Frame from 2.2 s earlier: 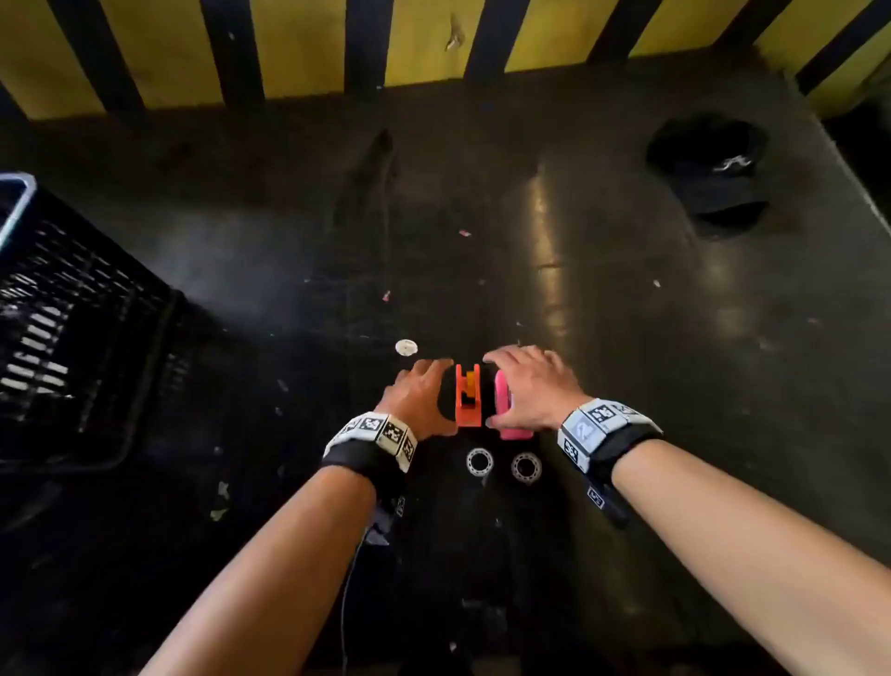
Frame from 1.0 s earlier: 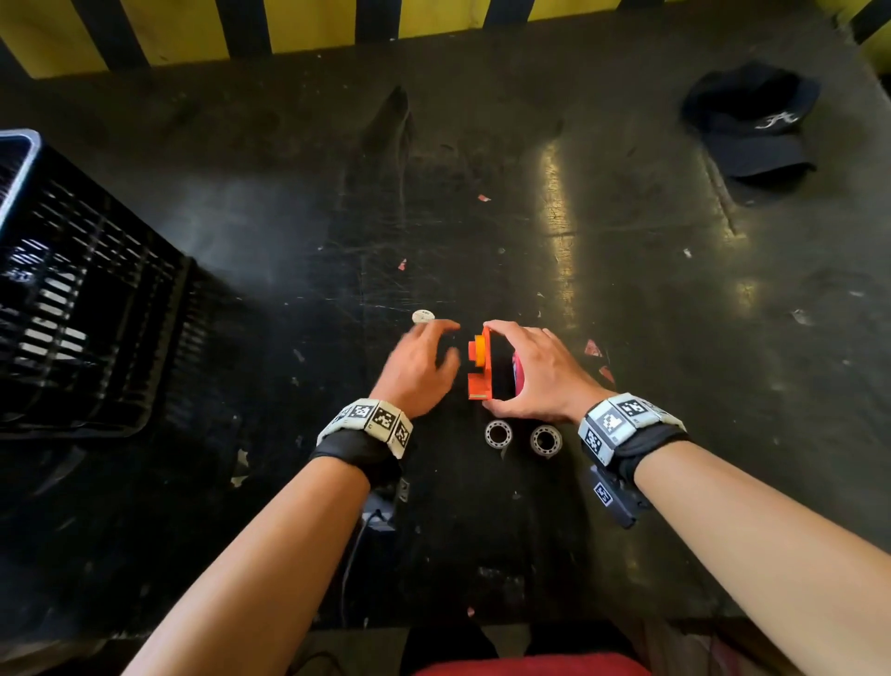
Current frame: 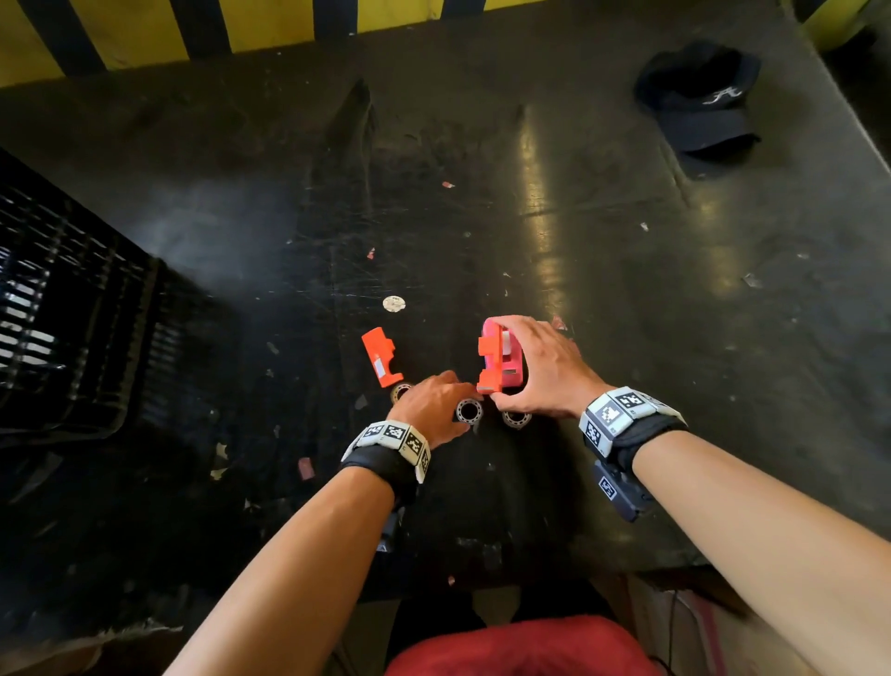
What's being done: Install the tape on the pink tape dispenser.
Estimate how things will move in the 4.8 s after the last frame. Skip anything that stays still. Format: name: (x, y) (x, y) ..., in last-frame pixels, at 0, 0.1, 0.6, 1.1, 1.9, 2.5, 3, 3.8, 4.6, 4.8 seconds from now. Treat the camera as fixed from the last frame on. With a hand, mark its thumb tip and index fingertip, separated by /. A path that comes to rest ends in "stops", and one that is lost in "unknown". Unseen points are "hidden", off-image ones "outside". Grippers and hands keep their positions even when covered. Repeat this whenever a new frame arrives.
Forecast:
orange tape dispenser body: (491, 358) (494, 356) (469, 367) (465, 374) (463, 364) (467, 342) (464, 346) (465, 365) (477, 385) (479, 390)
orange dispenser side cover: (381, 357) (381, 357) (381, 357) (381, 357) (383, 356) (437, 330) (441, 338) (451, 360) (462, 380) (463, 384)
clear tape roll: (469, 411) (462, 398) (446, 348) (445, 354) (458, 341) (462, 320) (463, 321) (464, 338) (474, 352) (476, 358)
left hand: (466, 422)/(475, 392) (463, 411)/(470, 384) (444, 359)/(447, 337) (440, 355)/(445, 344) (400, 382)/(382, 327) (444, 349)/(440, 306) (445, 351)/(443, 312) (458, 373)/(454, 329) (470, 340)/(469, 339) (469, 350)/(472, 354)
right hand: (491, 398)/(496, 324) (494, 396)/(502, 319) (472, 401)/(470, 324) (468, 402)/(469, 329) (469, 387)/(468, 328) (472, 357)/(466, 309) (469, 352)/(467, 310) (473, 375)/(468, 329) (485, 396)/(479, 336) (485, 399)/(481, 336)

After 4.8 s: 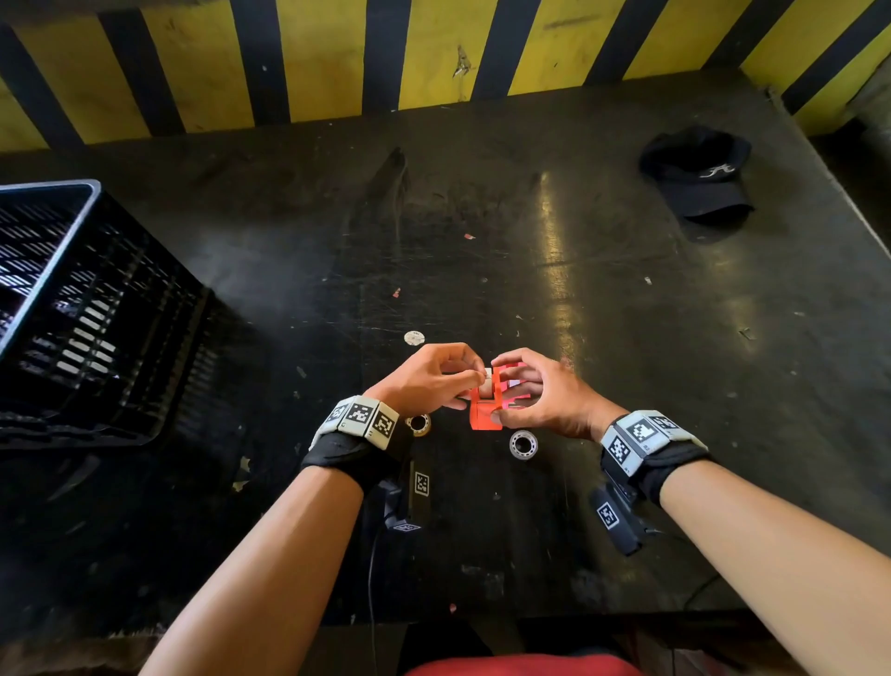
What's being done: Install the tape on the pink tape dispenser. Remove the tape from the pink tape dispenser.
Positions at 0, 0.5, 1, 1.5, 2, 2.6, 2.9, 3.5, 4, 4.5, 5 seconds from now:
orange tape dispenser body: (487, 404) (496, 415) (496, 417) (492, 415) (491, 404) (475, 366) (478, 373) stops
orange dispenser side cover: (473, 404) (478, 421) (478, 416) (476, 406) (476, 397) (464, 370) stops
clear tape roll: (486, 383) (489, 389) (490, 390) (486, 390) (484, 388) (469, 365) stops
clear tape roll: hidden hidden hidden hidden hidden (514, 377) (516, 370) (506, 351) (478, 364) (485, 370) (484, 386)
left hand: (481, 377)/(483, 380) (486, 413)/(486, 414) (495, 395)/(494, 366) (487, 430)/(489, 363) (484, 436)/(486, 356) (469, 412)/(470, 344) (488, 410)/(473, 336) (503, 369)/(502, 344) (475, 381)/(476, 355) (482, 387)/(484, 360) (486, 406)/(481, 379)
right hand: (493, 422)/(492, 367) (496, 425)/(497, 370) (501, 427)/(499, 370) (501, 423)/(496, 373) (497, 429)/(494, 366) (517, 422)/(515, 347) (517, 417)/(518, 342) (514, 411)/(513, 335) (504, 379)/(504, 340) (494, 376)/(495, 367) (501, 390)/(511, 386)

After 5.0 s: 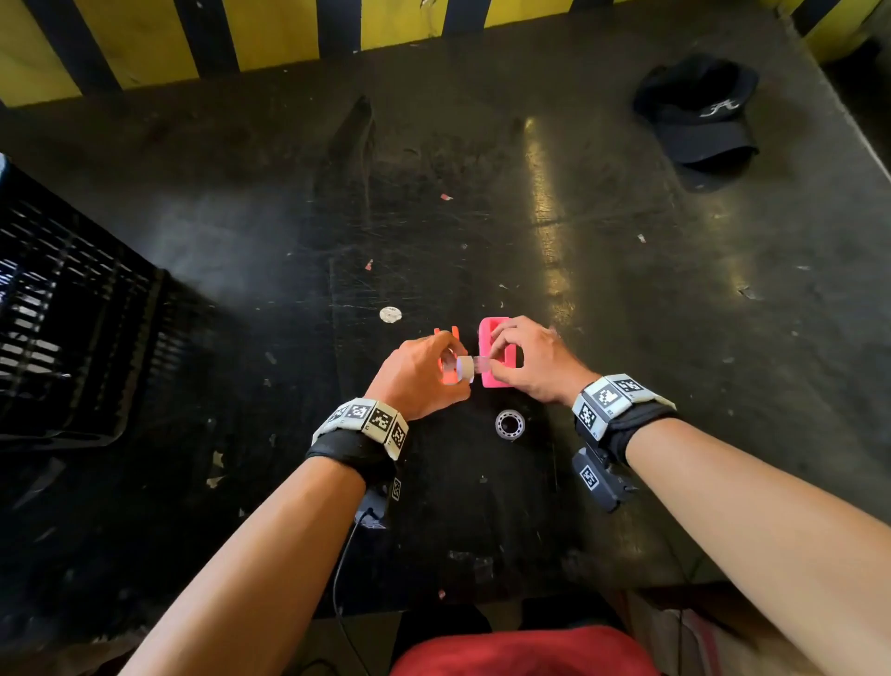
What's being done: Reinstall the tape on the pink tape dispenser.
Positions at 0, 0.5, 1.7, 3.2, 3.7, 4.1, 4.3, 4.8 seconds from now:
clear tape roll: (510, 424) (510, 424) (496, 383) (486, 337) (484, 338) (487, 338) (487, 338) (489, 346)
clear tape roll: (465, 368) (480, 427) (473, 434) stops
small clear tape spindle: (482, 364) (519, 383) (507, 381) hidden hidden hidden hidden hidden
left hand: (467, 389)/(461, 360) (499, 429)/(491, 399) (497, 407)/(492, 371) (492, 360)/(478, 313) (484, 346)/(481, 339) (484, 371)/(482, 366) (484, 387)/(484, 378) (490, 389)/(474, 322)
right hand: (484, 370)/(495, 364) (526, 386)/(533, 384) (501, 389)/(505, 380) (485, 396)/(488, 320) (487, 397)/(487, 323) (489, 393)/(493, 323) (485, 394)/(490, 323) (489, 400)/(493, 331)

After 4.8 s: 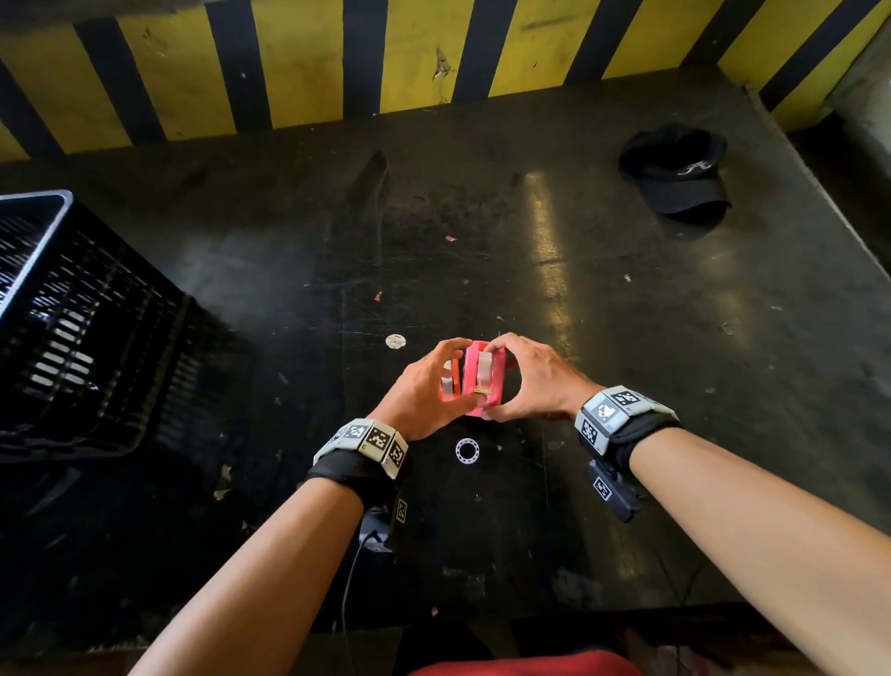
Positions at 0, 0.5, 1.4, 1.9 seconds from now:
orange dispenser side cover: (441, 387) (438, 386) (429, 374) (429, 374)
yellowish tape roll: hidden hidden (400, 432) (379, 406)
clear tape roll: (468, 450) (468, 450) (462, 447) (426, 420)
left hand: (484, 405)/(471, 345) (456, 413)/(453, 357) (398, 450)/(406, 415) (384, 419)/(385, 392)
right hand: (483, 416)/(488, 354) (501, 414)/(500, 352) (452, 459)/(457, 439) (430, 439)/(423, 415)

